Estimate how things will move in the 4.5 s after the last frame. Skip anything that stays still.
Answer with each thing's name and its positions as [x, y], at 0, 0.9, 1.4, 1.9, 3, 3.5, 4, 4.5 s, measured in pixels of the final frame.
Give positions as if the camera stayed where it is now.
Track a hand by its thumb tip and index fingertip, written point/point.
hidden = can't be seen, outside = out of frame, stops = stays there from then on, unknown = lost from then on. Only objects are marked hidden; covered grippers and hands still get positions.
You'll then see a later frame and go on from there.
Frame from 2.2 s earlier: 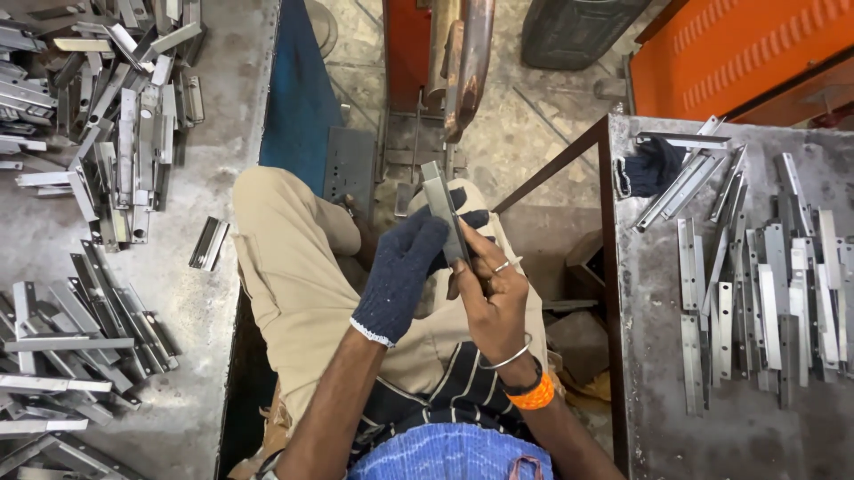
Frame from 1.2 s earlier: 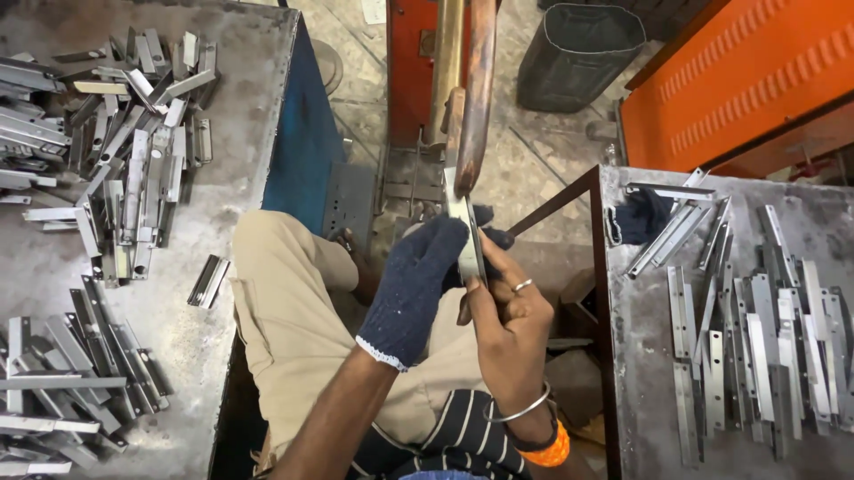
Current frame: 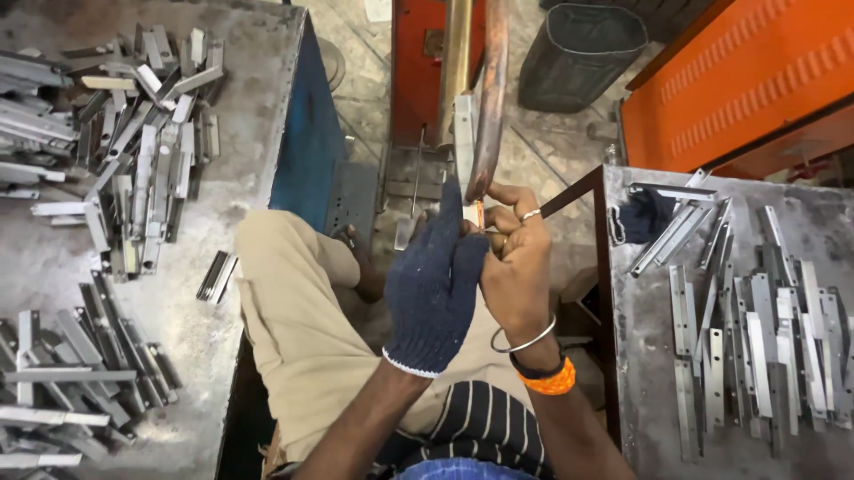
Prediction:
long metal channel with short bracket: [467, 160] [315, 262] [109, 342] [138, 359] stops
short metal bracket: [211, 275] [211, 275] [211, 275] [204, 274] [264, 241] [470, 272] [459, 277] [471, 283]
long metal channel: [679, 309] [679, 309] [679, 309] [679, 309] [679, 309] [679, 309] [674, 287] [654, 315]
left hand: [476, 243]/[451, 185] [300, 266]/[325, 248] [111, 362]/[73, 360] [211, 291]/[197, 299] [244, 267]/[240, 273] [484, 284]/[487, 270] [461, 263]/[469, 263] [475, 270]/[479, 259]
right hand: [462, 226]/[480, 190] [340, 318]/[341, 306] [296, 364]/[292, 345] [312, 346]/[308, 330] [343, 281]/[338, 262] [486, 268]/[484, 272] [658, 303]/[674, 300] [643, 317]/[643, 325]

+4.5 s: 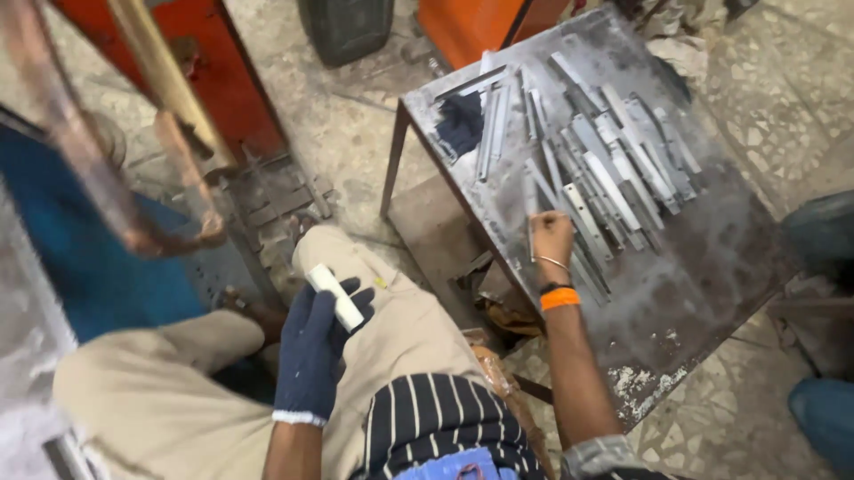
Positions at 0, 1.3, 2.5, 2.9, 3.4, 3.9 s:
short metal bracket: [336, 297] [251, 306] [274, 302] [270, 302] [261, 312] [251, 312]
long metal channel: [531, 216] [213, 332] [234, 316] [232, 318] [220, 326] [213, 326]
left hand: [323, 290]/[330, 271] [256, 316]/[277, 294] [266, 312]/[282, 288] [262, 313]/[284, 291] [237, 314]/[267, 298] [228, 318]/[260, 295]
right hand: [532, 216]/[536, 222] [301, 329]/[290, 307] [306, 327]/[295, 302] [308, 329]/[296, 305] [285, 347]/[270, 310] [281, 348]/[266, 318]

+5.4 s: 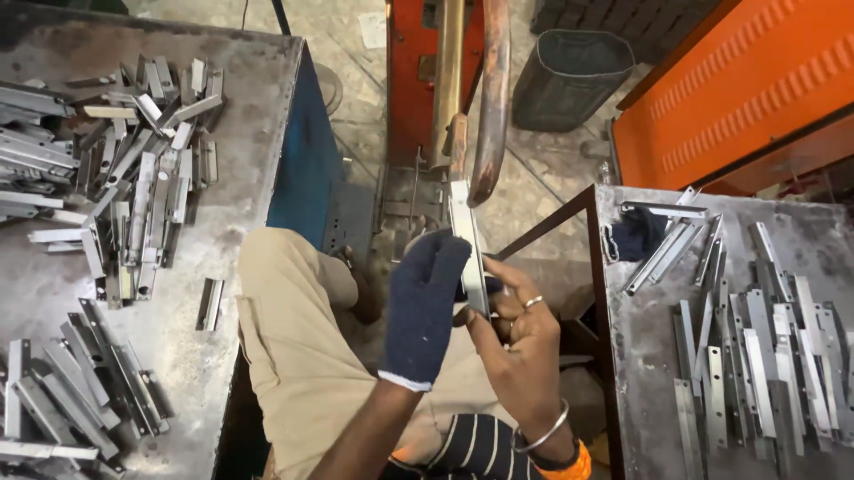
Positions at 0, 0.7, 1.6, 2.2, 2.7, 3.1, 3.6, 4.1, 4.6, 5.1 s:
short metal bracket: [470, 260] [462, 198] [278, 321] [144, 389] stops
long metal channel: [468, 248] [462, 185] [270, 313] [135, 387] stops
short metal bracket: [209, 304] [209, 304] [209, 304] [209, 304] [191, 300] [195, 297] [203, 290] [208, 280] [193, 285] [283, 267]
left hand: [460, 248]/[468, 241] [471, 257]/[442, 197] [254, 316]/[265, 309] [172, 333]/[150, 322] [172, 316]/[171, 318] [189, 312]/[179, 321] [187, 305]/[189, 311] [198, 300]/[193, 304] [186, 299]/[171, 307] [244, 295]/[241, 288]
right hand: [468, 311]/[481, 259] [453, 248]/[473, 211] [295, 351]/[298, 340] [238, 372]/[237, 363] [260, 348]/[256, 348] [257, 342]/[253, 342] [256, 342]/[253, 343] [260, 338]/[256, 339] [262, 333]/[256, 337] [306, 278]/[295, 264]

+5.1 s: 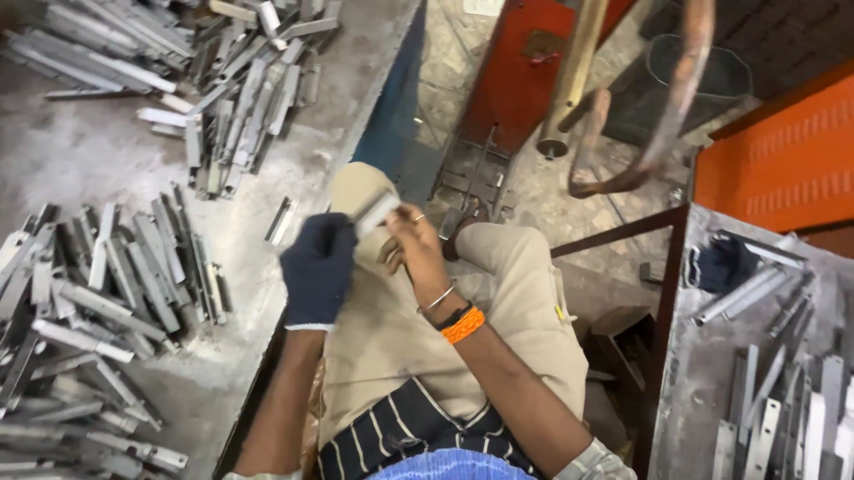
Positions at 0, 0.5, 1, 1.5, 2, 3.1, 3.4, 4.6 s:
short metal bracket: [375, 213] [535, 287] [566, 309] [571, 318] [575, 314] [541, 283] [503, 265] [541, 261]
long metal channel: hidden [761, 451] [759, 434] [758, 419] [757, 407] [711, 314] [635, 256] [614, 245]
left hand: [343, 228]/[341, 221] [552, 295]/[548, 294] [582, 311]/[580, 309] [585, 318]/[583, 316] [588, 313]/[587, 310] [544, 274]/[552, 265] [489, 259]/[505, 252] [541, 264]/[555, 255]
right hand: [394, 228]/[386, 213] [546, 283]/[540, 292] [724, 417]/[770, 434] [742, 392]/[789, 404] [709, 387]/[764, 409] [613, 320]/[630, 304] [561, 288]/[555, 276] [546, 297]/[554, 279]

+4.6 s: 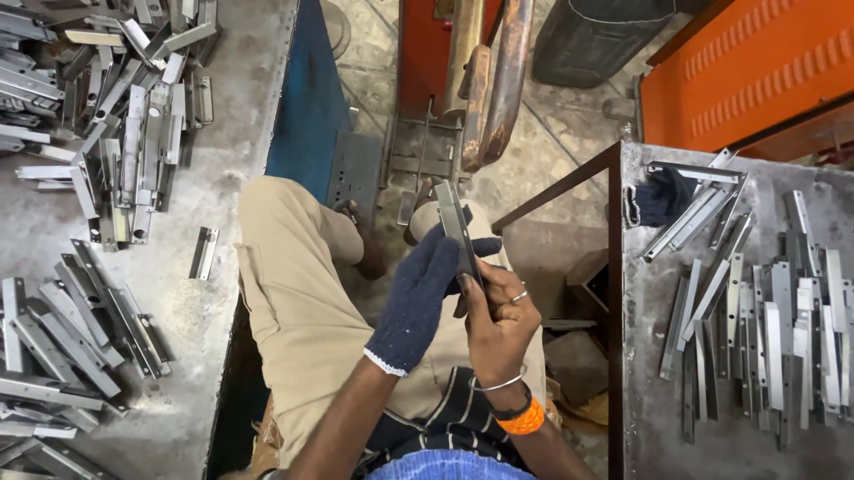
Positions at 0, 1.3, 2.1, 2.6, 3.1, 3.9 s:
short metal bracket: [455, 244] [456, 243] [451, 239] [448, 246] [486, 235] [493, 225]
long metal channel: [458, 235] [459, 235] [452, 232] [449, 237] [486, 223] [490, 212]
left hand: [450, 249]/[467, 234] [449, 245]/[470, 238] [445, 243]/[467, 235] [436, 238]/[466, 236] [478, 213]/[515, 211] [476, 195]/[504, 201]
right hand: [466, 280]/[471, 261] [469, 288]/[475, 267] [466, 286]/[470, 270] [459, 297]/[466, 268] [490, 278]/[501, 270] [489, 290]/[506, 233]

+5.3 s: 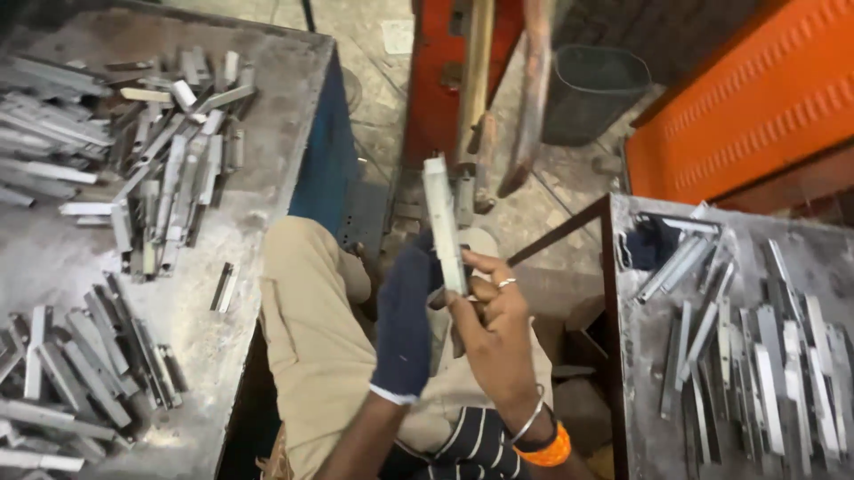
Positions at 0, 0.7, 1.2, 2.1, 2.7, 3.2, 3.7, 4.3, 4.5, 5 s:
long metal channel: [444, 227] [113, 329] stops
short metal bracket: [224, 287] [224, 287] [273, 261] [484, 282] [463, 284] [441, 285] [429, 277] [457, 272] [449, 271] [447, 258]
long metal channel: [683, 341] hidden hidden [665, 315] [695, 333] [701, 309] [541, 263] [488, 259] [459, 264] [451, 251]
long metal channel: [669, 367] hidden hidden [673, 323] [666, 344] stops
left hand: [424, 268]/[429, 234] [154, 329]/[119, 319] [257, 261]/[259, 265] [487, 269]/[501, 268] [432, 330]/[451, 327] [411, 314]/[429, 313] [429, 283]/[447, 282] [444, 263]/[464, 264] [444, 254]/[465, 258] [442, 252]/[465, 246]
right hand: [453, 295]/[464, 253] [299, 347]/[296, 332] [367, 281]/[365, 271] [649, 341]/[656, 334] [700, 331]/[704, 336] [701, 295]/[665, 284] [540, 275]/[547, 261] [510, 274]/[496, 269] [477, 280]/[467, 270] [462, 291]/[465, 261]

